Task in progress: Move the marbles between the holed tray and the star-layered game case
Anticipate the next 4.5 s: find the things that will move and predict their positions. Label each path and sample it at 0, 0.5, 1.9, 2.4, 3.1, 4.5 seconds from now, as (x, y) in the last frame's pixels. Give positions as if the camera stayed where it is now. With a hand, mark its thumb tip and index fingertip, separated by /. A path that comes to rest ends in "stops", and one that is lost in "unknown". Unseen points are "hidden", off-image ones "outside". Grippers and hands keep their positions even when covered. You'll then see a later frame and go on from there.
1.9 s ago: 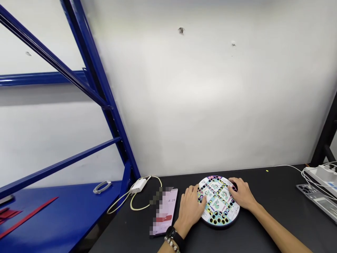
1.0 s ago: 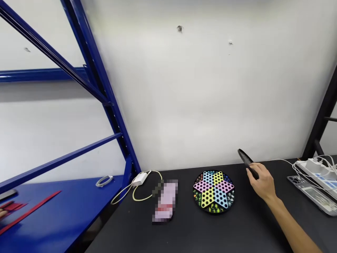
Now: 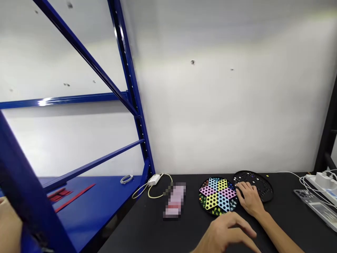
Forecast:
right hand: (238, 190)/(235, 187) (232, 194)/(231, 193) (226, 183)/(227, 185) (226, 182)/(229, 191) (241, 176)/(245, 186) (219, 192)/(221, 185)

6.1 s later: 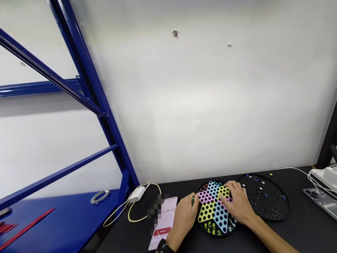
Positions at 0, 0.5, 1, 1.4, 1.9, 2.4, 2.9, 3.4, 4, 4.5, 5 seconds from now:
round game case with colorful star board: (215, 207) (216, 207) (216, 207) (216, 207) (213, 211) (213, 214) (216, 215) (215, 219) stops
left hand: (196, 193)/(196, 205) (224, 222)/(224, 211) (193, 210)/(195, 211) (194, 214)/(195, 217) (192, 219)/(194, 222) (189, 215)/(192, 219) (207, 205)/(210, 209) (214, 212)/(219, 205) (206, 192)/(206, 193) (207, 193)/(203, 201) (204, 192)/(198, 204)
right hand: (221, 194)/(222, 190) (216, 195)/(214, 213) (245, 183)/(247, 189) (227, 193)/(227, 195) (216, 225)/(219, 200) (211, 243)/(218, 207) (212, 209)/(213, 223) (214, 203)/(216, 215) (249, 186)/(250, 189) (246, 188)/(248, 190) (245, 187)/(247, 190)

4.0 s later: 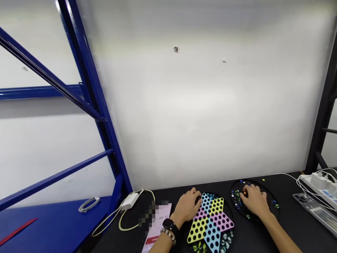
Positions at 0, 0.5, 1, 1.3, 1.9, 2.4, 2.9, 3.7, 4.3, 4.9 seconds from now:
round game case with colorful star board: (210, 221) (210, 221) (210, 221) (210, 221) (210, 221) (212, 228) (212, 228) (213, 231) (209, 224) (209, 216)
left hand: (201, 198)/(201, 199) (202, 199)/(198, 208) (199, 198)/(193, 211) (206, 185)/(205, 199) (219, 203)/(213, 197) (223, 220)/(216, 199) (222, 220)/(216, 199) (222, 220)/(217, 201) (213, 224)/(209, 200) (193, 207)/(191, 208)
right hand: (243, 192)/(245, 194) (240, 193)/(242, 196) (240, 193)/(242, 196) (232, 184)/(230, 192) (243, 186)/(246, 196) (226, 202)/(223, 200) (218, 203)/(218, 203) (231, 192)/(233, 202) (219, 215)/(216, 203) (214, 220)/(222, 206)

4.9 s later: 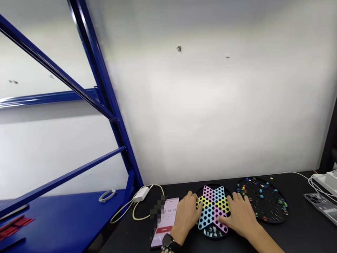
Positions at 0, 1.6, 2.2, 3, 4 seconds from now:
left hand: (198, 201)/(196, 202) (200, 205)/(199, 211) (206, 210)/(206, 213) (225, 206)/(226, 211) (217, 205)/(220, 203)
right hand: (219, 215)/(226, 201) (221, 211)/(227, 199) (222, 207)/(228, 197) (221, 194)/(219, 215) (220, 193)/(219, 210)

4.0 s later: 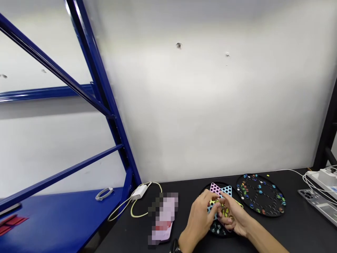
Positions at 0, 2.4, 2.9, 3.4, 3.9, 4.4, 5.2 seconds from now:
round game case with colorful star board: (220, 208) (220, 208) (216, 206) (217, 207) (216, 202) stops
left hand: (216, 201)/(218, 200) (200, 189)/(204, 202) (229, 219)/(227, 194) (220, 211)/(217, 192) (225, 229)/(226, 205) (227, 226)/(226, 208) (228, 224)/(228, 216)
right hand: (219, 190)/(218, 206) (219, 191)/(219, 205) (229, 181)/(236, 195) (245, 182)/(246, 185) (226, 224)/(218, 209) (229, 208)/(224, 202) (271, 174)/(268, 171)

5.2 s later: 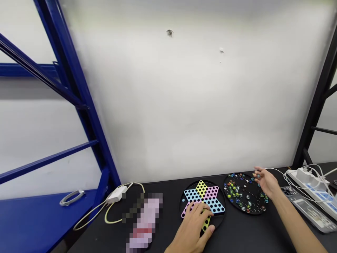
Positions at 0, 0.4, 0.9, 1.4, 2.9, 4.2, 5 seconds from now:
handful of glass marbles: (258, 176) hidden hidden hidden hidden hidden (264, 196)
right hand: (257, 174)/(255, 171) (257, 183)/(260, 184) (257, 185)/(260, 189) (255, 177)/(256, 177) unknown

